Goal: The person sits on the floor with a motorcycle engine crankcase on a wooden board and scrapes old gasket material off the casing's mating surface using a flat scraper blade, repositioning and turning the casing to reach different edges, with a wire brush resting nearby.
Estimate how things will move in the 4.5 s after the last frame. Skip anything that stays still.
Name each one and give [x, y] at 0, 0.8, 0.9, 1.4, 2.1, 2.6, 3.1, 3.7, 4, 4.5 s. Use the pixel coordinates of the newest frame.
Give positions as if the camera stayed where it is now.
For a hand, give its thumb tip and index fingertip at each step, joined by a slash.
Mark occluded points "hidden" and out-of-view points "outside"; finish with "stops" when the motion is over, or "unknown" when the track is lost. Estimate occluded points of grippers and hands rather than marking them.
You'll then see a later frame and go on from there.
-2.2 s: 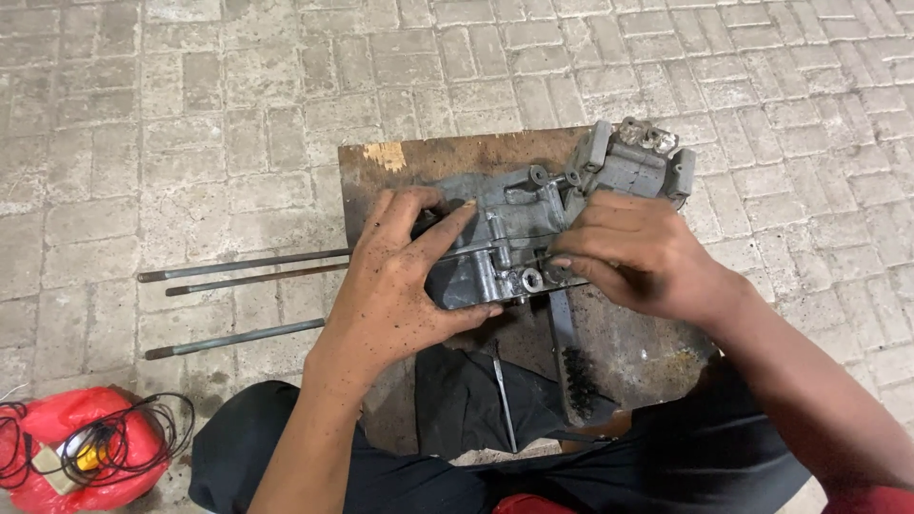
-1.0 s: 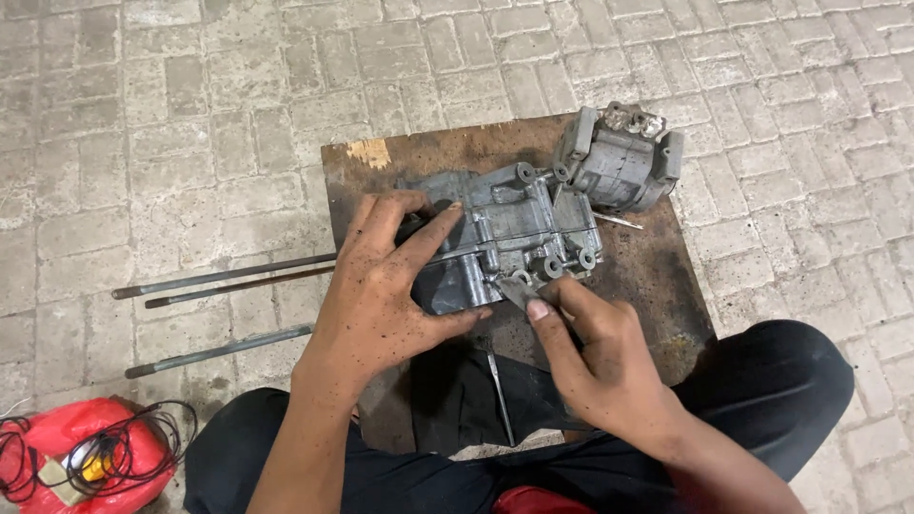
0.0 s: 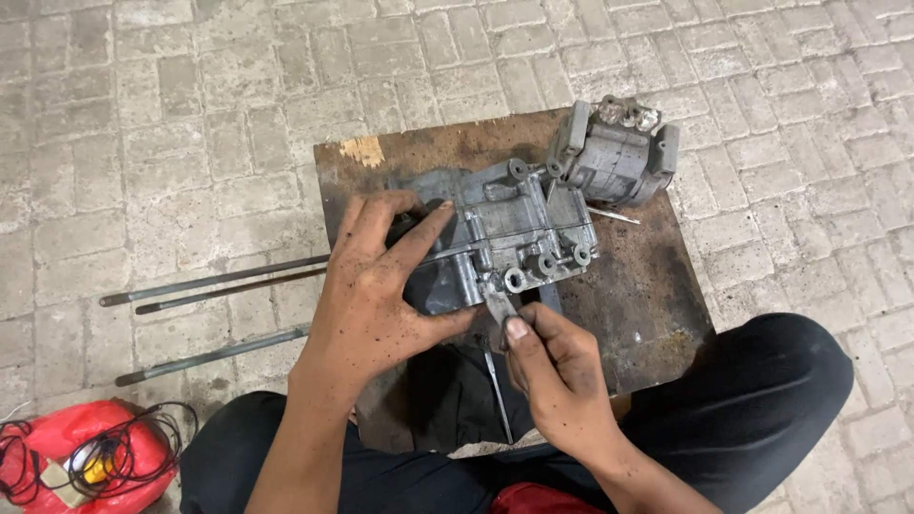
flat metal scraper blade: [507, 316] [524, 304] [524, 304] [520, 308] [519, 299] [517, 306] [516, 305] [517, 302] [519, 311] [516, 304]
right hand: [511, 329]/[505, 352] [528, 322]/[520, 341] [531, 321]/[518, 340] [526, 326]/[509, 342] [524, 316]/[509, 333] [521, 324]/[506, 341] [520, 322]/[507, 345] [522, 320]/[508, 338] [525, 328]/[508, 346] [518, 319]/[513, 347]

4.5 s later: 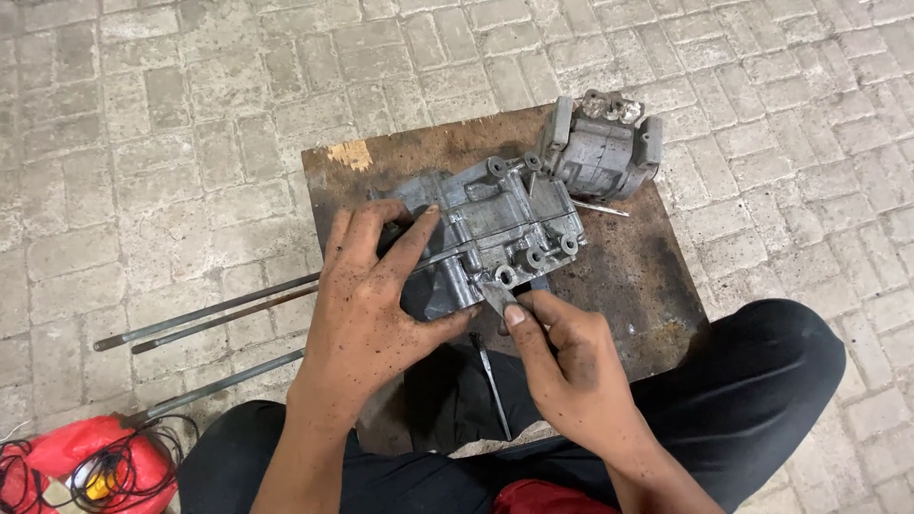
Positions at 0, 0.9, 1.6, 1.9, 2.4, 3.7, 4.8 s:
flat metal scraper blade: [506, 301] [504, 305] [500, 316] [554, 309] [567, 323] [548, 305] [510, 299]
left hand: [470, 311]/[439, 213] [468, 313]/[440, 215] [457, 316]/[431, 211] [471, 324]/[449, 198] [566, 356]/[549, 285] [481, 350]/[493, 291] [464, 319]/[470, 266]
right hand: [508, 317]/[504, 345] [508, 320]/[507, 348] [507, 329]/[507, 358] [556, 320]/[543, 338] [574, 333]/[555, 339] [555, 320]/[546, 316] [518, 329]/[512, 284]

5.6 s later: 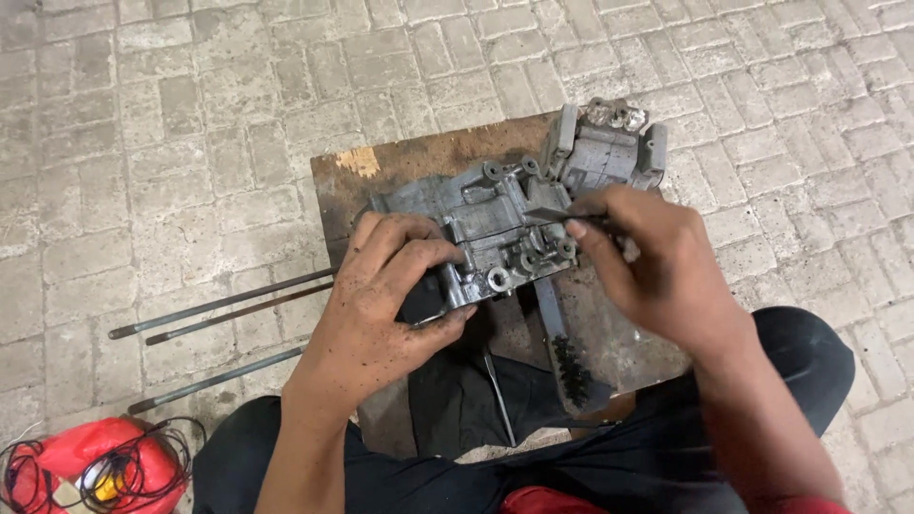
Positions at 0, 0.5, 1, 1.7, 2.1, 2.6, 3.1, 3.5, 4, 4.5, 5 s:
grey engine crankcase with long studs: [464, 240] [484, 239] [488, 246] [479, 255] [462, 254] [460, 258] [465, 257] [467, 260] [471, 261] [481, 262] [486, 254]
flat metal scraper blade: [568, 217] [609, 204] [588, 249] [598, 247] hidden hidden hidden hidden hidden [613, 254] [590, 266]
left hand: [468, 315]/[461, 261] [444, 317]/[436, 286] [396, 257]/[418, 209] [383, 255]/[420, 213] [381, 254]/[411, 217] [380, 251]/[411, 216] [386, 254]/[418, 221] [390, 253]/[419, 221] [387, 256]/[422, 219] [414, 262]/[430, 218] [465, 276]/[412, 220]
right hand: [574, 229]/[571, 218] [610, 218]/[608, 218] [589, 259]/[589, 263] [599, 265]/[592, 262] [587, 253]/[574, 259] [590, 256]/[568, 256] [578, 211]/[591, 240] [582, 232]/[577, 255] [578, 247]/[566, 263] [604, 274]/[597, 251] [597, 265]/[586, 268]

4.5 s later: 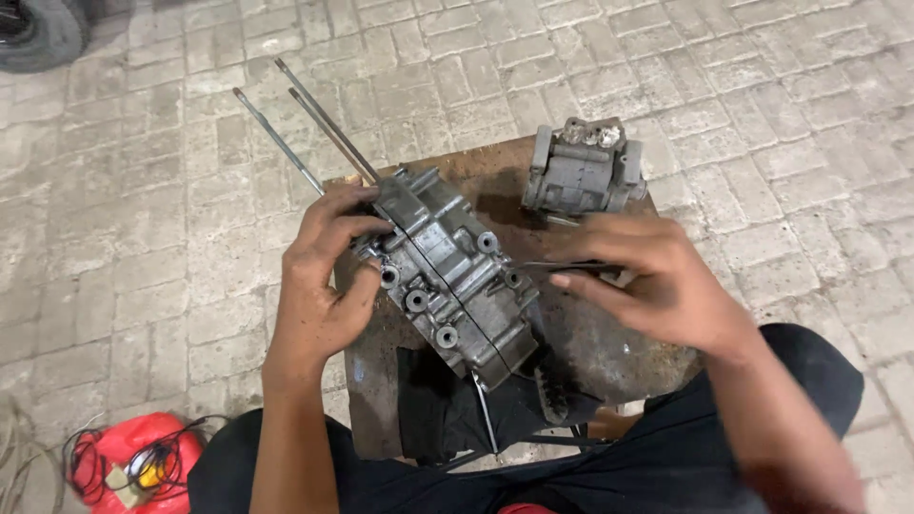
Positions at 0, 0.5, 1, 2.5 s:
grey engine crankcase with long studs: [443, 274] [451, 266] [442, 269] [473, 233]
flat metal scraper blade: [564, 266] [560, 280] [554, 273] [582, 269]
left hand: [375, 272]/[389, 232] [422, 285]/[372, 234] [492, 348]/[449, 312] [534, 309]/[507, 299]
right hand: [558, 285]/[547, 263] [566, 280]/[556, 283] [564, 276]/[552, 281] [528, 316]/[555, 262]

